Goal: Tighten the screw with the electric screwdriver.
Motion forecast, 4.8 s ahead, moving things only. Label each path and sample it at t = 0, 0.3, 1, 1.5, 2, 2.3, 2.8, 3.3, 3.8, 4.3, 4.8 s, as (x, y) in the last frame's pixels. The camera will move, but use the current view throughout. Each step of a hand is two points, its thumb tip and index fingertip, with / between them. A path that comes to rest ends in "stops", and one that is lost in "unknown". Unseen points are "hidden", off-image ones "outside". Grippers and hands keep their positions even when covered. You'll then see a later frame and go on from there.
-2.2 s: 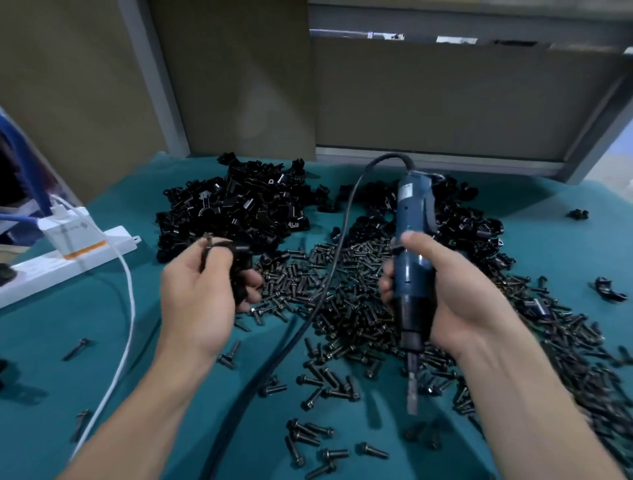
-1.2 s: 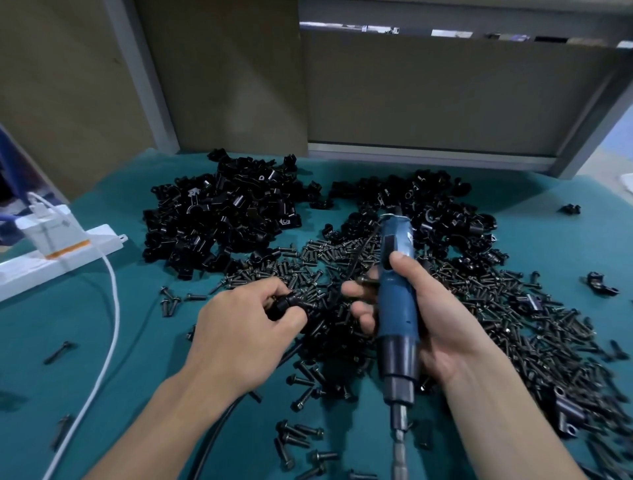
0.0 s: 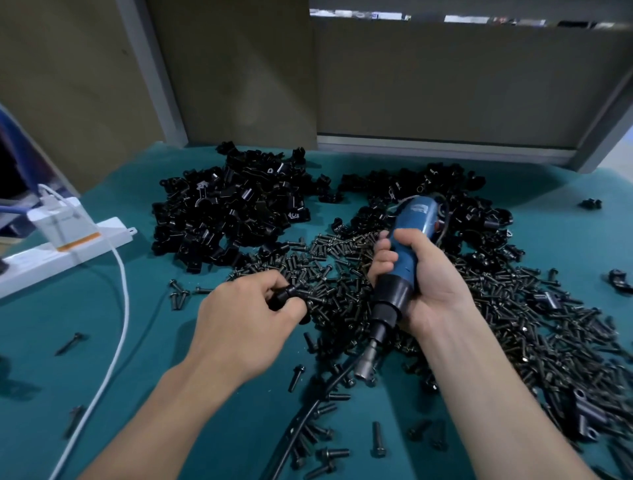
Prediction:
blue electric screwdriver: (401, 272) (421, 258) (423, 255) (418, 254) (415, 254) (413, 254) (422, 249) (426, 243) (412, 288) (404, 290) (420, 291)
black plastic clamp part: (281, 299) (285, 301) (290, 311) (291, 305) (295, 318) (294, 320) (296, 321) (253, 271) (264, 279) (272, 282) (275, 286)
left hand: (295, 298)/(285, 310) (298, 305)/(295, 305) (304, 321)/(299, 321) (307, 317)/(289, 334) (304, 312)/(273, 321) (299, 310)/(279, 324) (303, 310)/(277, 318) (266, 257)/(273, 263) (289, 275)/(273, 263) (302, 280)/(296, 267) (301, 286)/(288, 266)
right hand: (383, 229)/(381, 233) (400, 226)/(410, 232) (408, 222)/(420, 227) (403, 222)/(413, 227) (404, 219)/(413, 221) (401, 222)/(411, 226) (457, 199)/(422, 218) (466, 183)/(404, 204) (445, 220)/(390, 241) (425, 235)/(389, 240) (449, 226)/(402, 235)

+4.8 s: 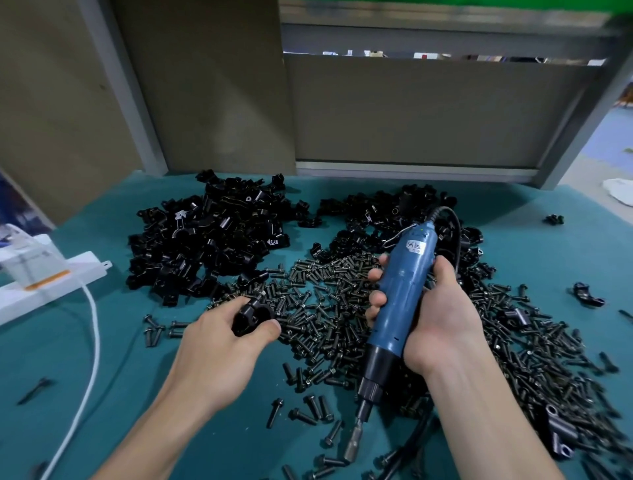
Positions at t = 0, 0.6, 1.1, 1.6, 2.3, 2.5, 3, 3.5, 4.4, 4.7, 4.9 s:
blue electric screwdriver: (396, 315) (388, 310) (398, 295) (429, 298) (422, 299) (416, 303) (420, 300) (424, 300) (424, 297) (420, 297) (419, 300)
black plastic clamp part: (252, 317) (255, 320) (264, 325) (289, 358) (283, 355) stops
left hand: (278, 315)/(266, 295) (286, 319)/(281, 309) (289, 330)/(279, 328) (319, 375)/(296, 376) (314, 380)/(280, 388) (305, 373)/(276, 383) (313, 385)/(273, 398) (314, 392)/(273, 400) (298, 369)/(272, 368) (303, 375)/(275, 378) (301, 375)/(276, 376)
right hand: (419, 250)/(375, 260) (416, 249)/(363, 257) (412, 239)/(379, 247) (426, 264)/(431, 261) (418, 266)/(425, 262) (410, 270)/(421, 270) (415, 270)/(427, 266) (417, 268)/(429, 262) (415, 266)/(425, 257) (413, 266)/(425, 261) (412, 268)/(426, 265)

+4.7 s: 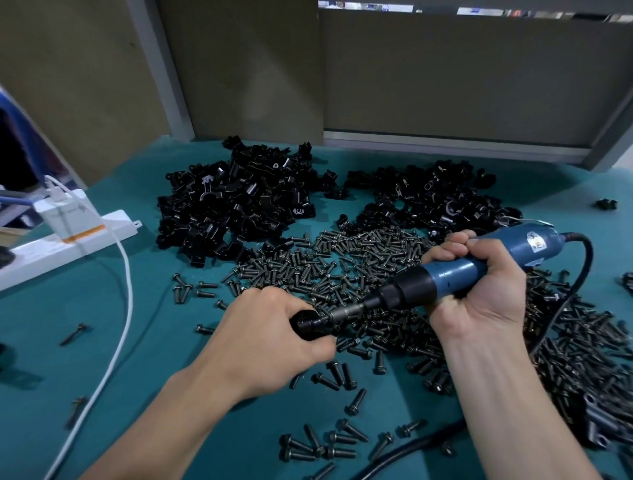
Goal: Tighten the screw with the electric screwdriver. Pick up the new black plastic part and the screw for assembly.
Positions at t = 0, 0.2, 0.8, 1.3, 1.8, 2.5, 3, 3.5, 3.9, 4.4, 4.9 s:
blue electric screwdriver: (453, 274) (452, 277) (465, 272) (462, 272) (447, 279) (411, 282) (389, 284) (386, 278) (397, 251) stops
black plastic clamp part: (307, 324) (307, 323) (292, 303) (280, 295) (279, 323) (281, 333) (284, 295) (282, 306) (259, 275) (266, 273) (267, 272)
left hand: (329, 341)/(299, 342) (326, 340)/(300, 341) (304, 260)/(255, 318) (282, 255)/(304, 271) (289, 272)/(287, 271) (290, 317)/(305, 279) (294, 307)/(305, 252) (302, 305)/(300, 275) (281, 261)/(259, 253) (286, 284)/(274, 264) (288, 281)/(276, 259)
right hand: (450, 240)/(465, 235) (448, 242)/(464, 239) (452, 237)/(464, 225) (447, 239)/(459, 231) (436, 244)/(446, 237) (402, 247)/(413, 252) (421, 252)/(399, 263) (408, 262)/(386, 258) (347, 275)/(333, 276) (357, 272)/(340, 273) (341, 286)/(337, 285)

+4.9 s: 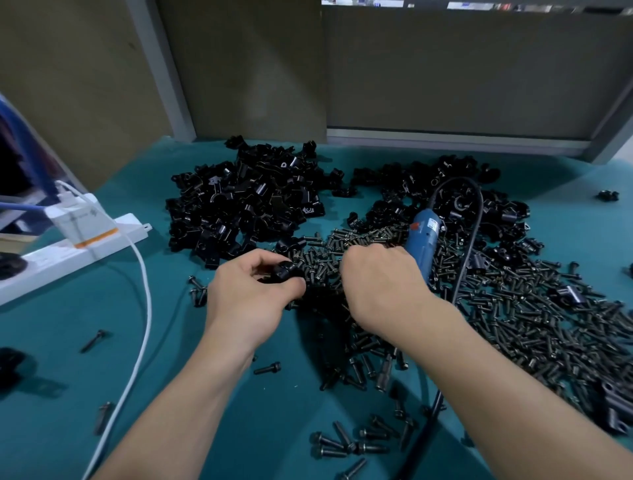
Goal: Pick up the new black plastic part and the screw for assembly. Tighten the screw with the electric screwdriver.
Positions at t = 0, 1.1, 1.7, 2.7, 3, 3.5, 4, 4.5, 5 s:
blue electric screwdriver: (421, 252) (421, 252) (421, 252) (421, 252) (421, 252) (421, 252) (421, 252) (413, 277) (442, 265)
black plastic clamp part: (285, 272) (321, 287) (325, 294) (327, 294) (326, 292) (331, 300) (333, 299) (315, 288) (305, 283)
dark metal screw: hidden hidden (353, 286) (354, 286) (351, 286) (347, 284) (342, 282) (338, 280) (332, 273)
left hand: (306, 281)/(293, 259) (346, 288)/(350, 280) (349, 299)/(359, 281) (349, 300)/(359, 284) (350, 299)/(360, 285) (353, 308)/(371, 292) (353, 308)/(373, 289) (336, 287)/(340, 283) (326, 282)/(331, 268)
right hand: (359, 285)/(357, 283) (363, 275)/(364, 279) (356, 275)/(360, 286) (357, 268)/(366, 309) (353, 273)/(363, 300) (352, 276)/(364, 307) (352, 272)/(378, 320) (389, 271)/(421, 272) (450, 209)/(417, 219)

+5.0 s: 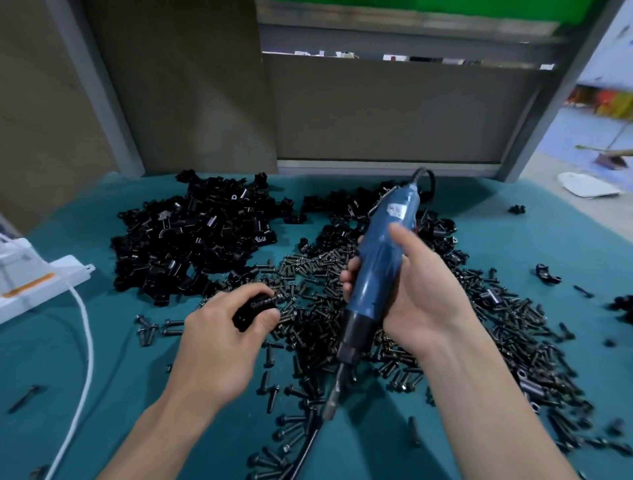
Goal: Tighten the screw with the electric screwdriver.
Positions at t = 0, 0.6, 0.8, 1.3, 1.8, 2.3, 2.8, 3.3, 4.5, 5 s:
blue electric screwdriver: (373, 282) (394, 285) (393, 290) (409, 292) (416, 290) (414, 291) (409, 289) (397, 283) (411, 287) (409, 290)
black plastic clamp part: (254, 310) (256, 313) (257, 314) (272, 317) (288, 346) (285, 339) (282, 338) (280, 345) (285, 342) (290, 349)
left hand: (275, 307)/(278, 294) (278, 313)/(285, 298) (279, 313)/(283, 301) (290, 310)/(286, 318) (320, 357)/(309, 345) (315, 347)/(307, 344) (315, 349)/(305, 344) (305, 358)/(292, 367) (314, 350)/(298, 361) (316, 350)/(306, 376)
right hand: (376, 233)/(354, 242) (427, 238)/(382, 238) (426, 243)/(382, 243) (394, 253)/(391, 248) (411, 256)/(418, 254) (408, 255)/(417, 258) (401, 256)/(411, 258) (459, 254)/(399, 249) (406, 257)/(418, 253) (410, 261)/(425, 253)

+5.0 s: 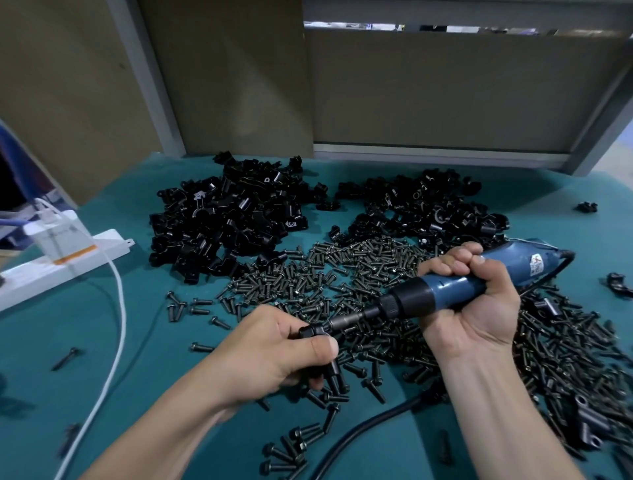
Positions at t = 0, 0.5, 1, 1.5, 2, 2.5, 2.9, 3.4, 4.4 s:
blue electric screwdriver: (450, 290) (446, 293) (446, 294) (450, 286) (437, 280) (410, 303) (409, 305) (406, 309) (455, 300)
black plastic clamp part: (313, 341) (310, 343) (301, 336) (316, 351) (258, 289) (274, 301) (283, 305) (292, 311) (313, 338)
left hand: (340, 346)/(328, 372) (340, 355)/(324, 373) (332, 349)/(314, 353) (335, 317)/(317, 357) (251, 262)/(273, 297) (271, 276)/(298, 285) (283, 284)/(301, 300) (294, 292)/(305, 308) (343, 355)/(337, 340)
right hand: (453, 258)/(472, 249) (458, 264)/(471, 252) (449, 262)/(466, 255) (457, 253)/(468, 241) (513, 242)/(435, 238) (434, 243)/(390, 245) (432, 248)/(389, 254) (432, 249)/(385, 253) (460, 251)/(465, 255)

